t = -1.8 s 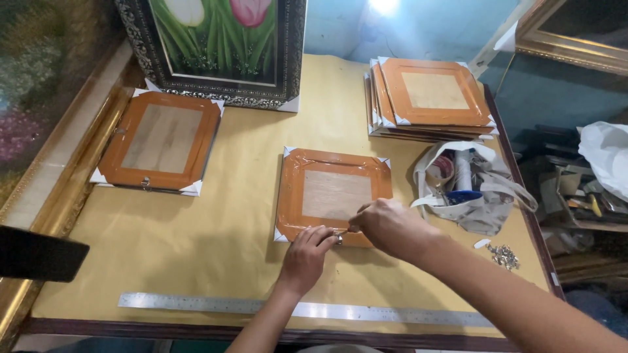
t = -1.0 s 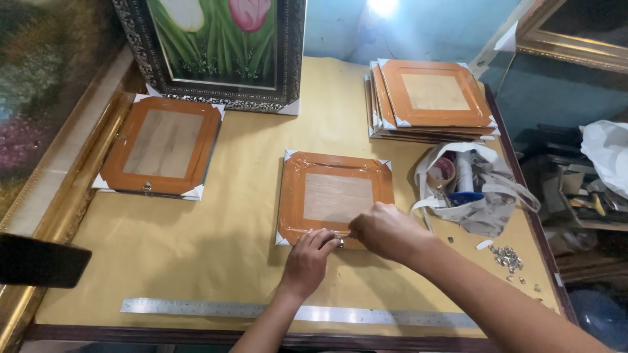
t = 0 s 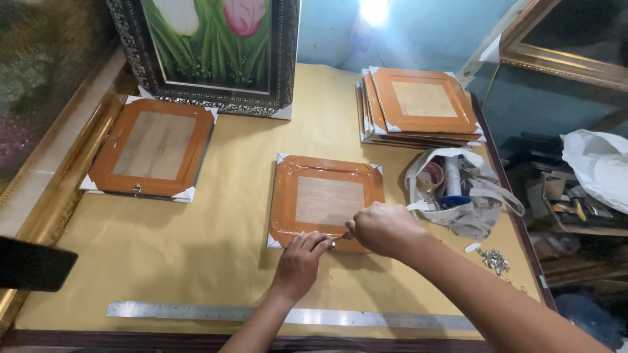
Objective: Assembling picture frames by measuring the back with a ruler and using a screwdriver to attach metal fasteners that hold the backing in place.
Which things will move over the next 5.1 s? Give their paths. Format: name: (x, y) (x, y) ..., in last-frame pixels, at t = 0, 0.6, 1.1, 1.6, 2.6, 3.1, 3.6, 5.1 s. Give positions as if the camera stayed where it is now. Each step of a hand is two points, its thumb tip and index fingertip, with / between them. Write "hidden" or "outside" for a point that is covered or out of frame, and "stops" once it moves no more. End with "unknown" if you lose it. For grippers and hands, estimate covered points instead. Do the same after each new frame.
right hand: (346, 229)/(364, 236) (350, 233)/(358, 235) (370, 232)/(345, 240) (346, 235)/(352, 228) (362, 229)/(357, 241) (368, 232)/(356, 221) (344, 227)/(354, 227) (348, 233)/(363, 223)

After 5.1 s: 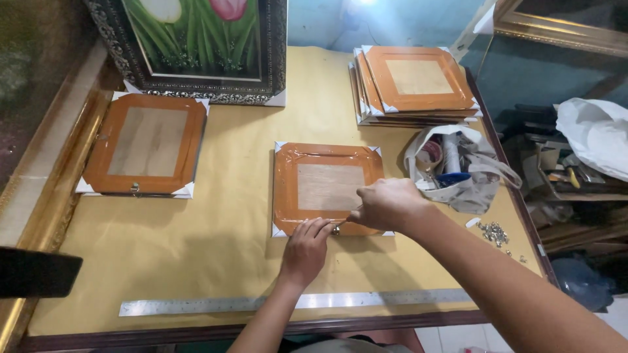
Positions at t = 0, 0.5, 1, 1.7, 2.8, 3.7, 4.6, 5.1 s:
right hand: (352, 218)/(366, 207) (358, 212)/(376, 221) (365, 221)/(357, 223) (373, 223)/(357, 227) (347, 218)/(369, 213) (365, 225)/(366, 210) (370, 221)/(356, 227) (359, 216)/(370, 203)

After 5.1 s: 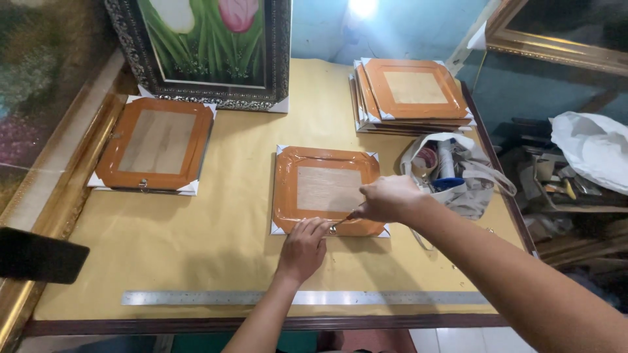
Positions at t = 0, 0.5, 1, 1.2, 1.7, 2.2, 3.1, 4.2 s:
right hand: (355, 212)/(366, 201) (358, 215)/(360, 218) (368, 224)/(350, 222) (362, 210)/(361, 213) (369, 219)/(353, 221) (371, 212)/(366, 212) (368, 220)/(350, 216) (344, 219)/(357, 221)

